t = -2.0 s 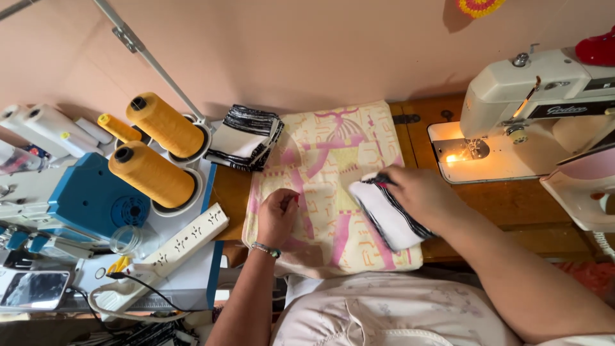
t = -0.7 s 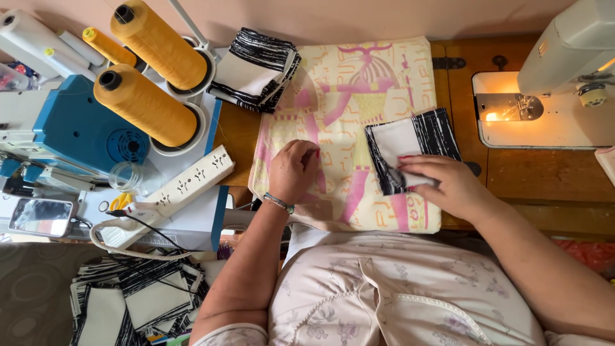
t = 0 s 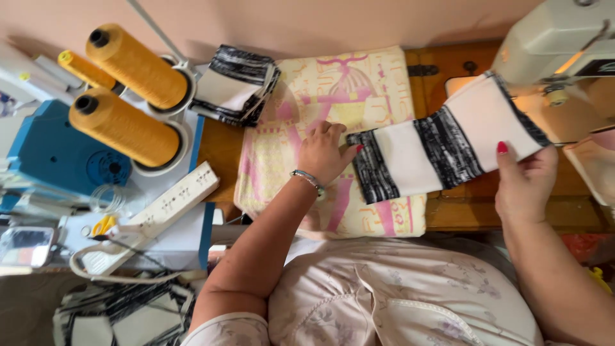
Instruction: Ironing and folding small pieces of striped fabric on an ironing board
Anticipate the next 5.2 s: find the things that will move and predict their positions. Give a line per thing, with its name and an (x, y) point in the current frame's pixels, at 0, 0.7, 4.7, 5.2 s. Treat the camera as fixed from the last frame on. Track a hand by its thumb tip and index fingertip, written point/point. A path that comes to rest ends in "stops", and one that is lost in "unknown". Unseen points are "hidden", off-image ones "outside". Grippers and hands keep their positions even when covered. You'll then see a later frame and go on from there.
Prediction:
black and white striped fabric piece: (447, 146) (419, 135) (315, 124) (310, 130)
left hand: (356, 149)/(343, 132) (325, 125)/(329, 120) (316, 214)/(329, 165) (335, 210)/(323, 205)
right hand: (503, 145)/(527, 132) (497, 145)/(510, 138) unknown

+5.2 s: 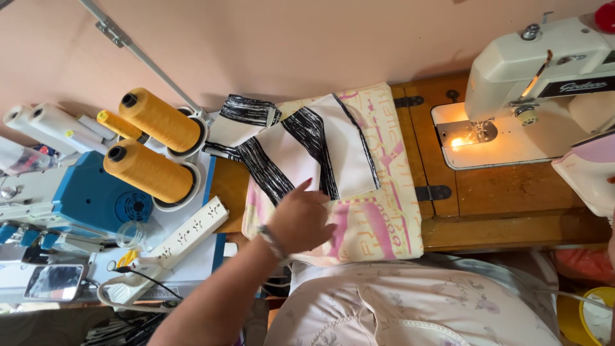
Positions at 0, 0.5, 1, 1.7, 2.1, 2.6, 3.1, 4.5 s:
black and white striped fabric piece: (307, 154) (313, 153) (312, 160) (319, 170) (319, 168) (315, 164) (317, 166) (312, 159)
white and lilac iron: (590, 171) (592, 171) (418, 176) (351, 108) (363, 128) (388, 167) (365, 145) (320, 115)
left hand: (335, 226)/(324, 222) (350, 196)/(350, 205) (340, 196)/(340, 185) (276, 180)/(261, 164) (275, 179)/(260, 164) (275, 180)/(261, 165) (276, 181)/(258, 164) (332, 197)/(338, 181)

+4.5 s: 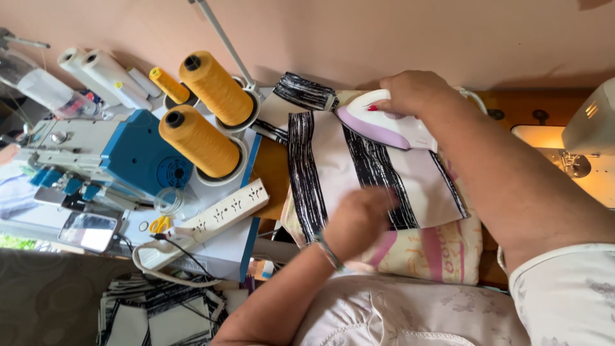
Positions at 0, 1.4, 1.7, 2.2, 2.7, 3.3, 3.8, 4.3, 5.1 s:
black and white striped fabric piece: (370, 171) (366, 186) (366, 172) (360, 175) (361, 176) (364, 167) (398, 178) (433, 188) (409, 215)
white and lilac iron: (386, 123) (397, 153) (401, 115) (430, 172) (439, 206) outside outside (596, 271) (388, 125)
left hand: (385, 216)/(397, 201) (299, 194)/(306, 173) (306, 193)/(310, 177) (305, 195)/(311, 180) (304, 195)/(312, 179) (433, 164)/(441, 163) (473, 164)/(489, 148) (357, 134)/(359, 124) (323, 193)/(325, 187)
right hand: (375, 106)/(387, 96) (390, 137)/(401, 120) (387, 98)/(410, 88) (417, 160)/(434, 152) (437, 197)/(450, 184) outside unknown

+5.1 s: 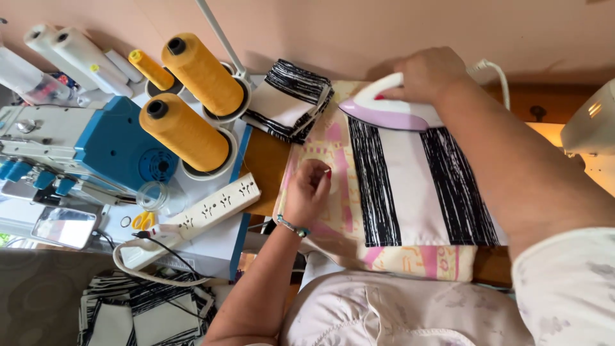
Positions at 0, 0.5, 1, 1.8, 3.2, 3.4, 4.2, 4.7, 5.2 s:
black and white striped fabric piece: (418, 183) (418, 183) (418, 183) (418, 183) (418, 183) (418, 183) (429, 149) (433, 161) (444, 160)
white and lilac iron: (394, 106) (391, 119) (400, 167) (426, 187) (400, 175) (411, 230) (506, 225) (463, 204) (388, 216)
left hand: (324, 177)/(327, 171) (320, 171)/(322, 168) (318, 168)/(318, 165) (317, 169)/(317, 163) (313, 171)/(314, 164) (317, 165)/(317, 161) (356, 85)/(367, 62) (356, 210)/(351, 164) (304, 174)/(301, 163)
right hand: (377, 99)/(395, 84) (375, 111)/(403, 103) (383, 165)/(402, 143) (419, 179)/(440, 162) (387, 169)/(400, 151) (406, 226)/(420, 207) (502, 217)/(544, 222) (447, 187)/(476, 179) (375, 205)/(400, 191)

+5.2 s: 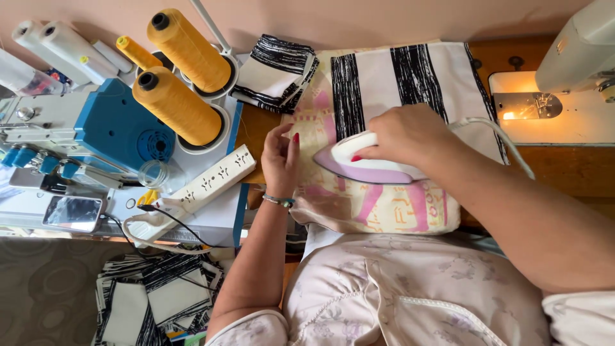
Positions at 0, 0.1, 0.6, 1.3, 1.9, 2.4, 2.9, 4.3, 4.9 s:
black and white striped fabric piece: (404, 96) (404, 96) (404, 96) (404, 96) (404, 96) (404, 96) (404, 96) (407, 149) (406, 151)
white and lilac iron: (370, 161) (359, 163) (425, 160) (378, 169) (460, 145) outside outside stops
left hand: (293, 137)/(289, 127) (290, 137)/(287, 128) (306, 140)/(303, 140) (298, 138)/(301, 140) (299, 139)/(302, 143) (330, 156)/(325, 149) (342, 115)/(327, 103) (325, 176)/(332, 170) (331, 123)/(327, 111)
right hand: (358, 155)/(382, 142) (347, 157)/(368, 143) (418, 156)/(435, 142) (365, 165)/(381, 148) (472, 148)/(490, 139) outside (513, 148)/(516, 139) (482, 195)/(487, 185) (478, 129)/(488, 116)

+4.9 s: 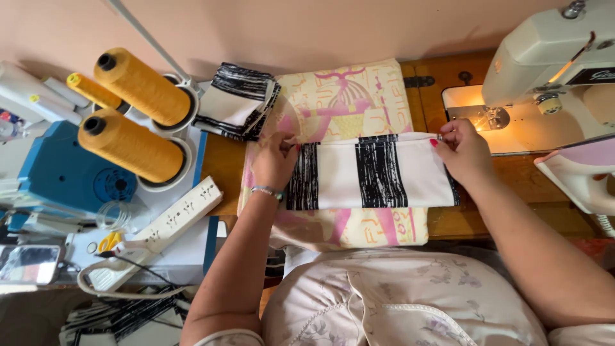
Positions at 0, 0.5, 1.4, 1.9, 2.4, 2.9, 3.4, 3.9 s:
black and white striped fabric piece: (370, 173) (371, 171) (374, 173) (324, 180) (312, 179) (303, 184) (307, 182) (318, 179)
left hand: (297, 149)/(292, 138) (296, 149)/(296, 142) (378, 193)/(362, 155) (377, 197)/(364, 168) (365, 201)/(357, 196) (297, 184)/(301, 180) (295, 184)/(286, 195) (309, 172)/(293, 167)
right hand: (436, 146)/(444, 132) (436, 142)/(438, 128) (438, 130)/(442, 124) (307, 156)/(308, 147) (302, 152)/(299, 145) (301, 145)/(291, 132) (332, 193)/(324, 161) (328, 199)/(325, 162)

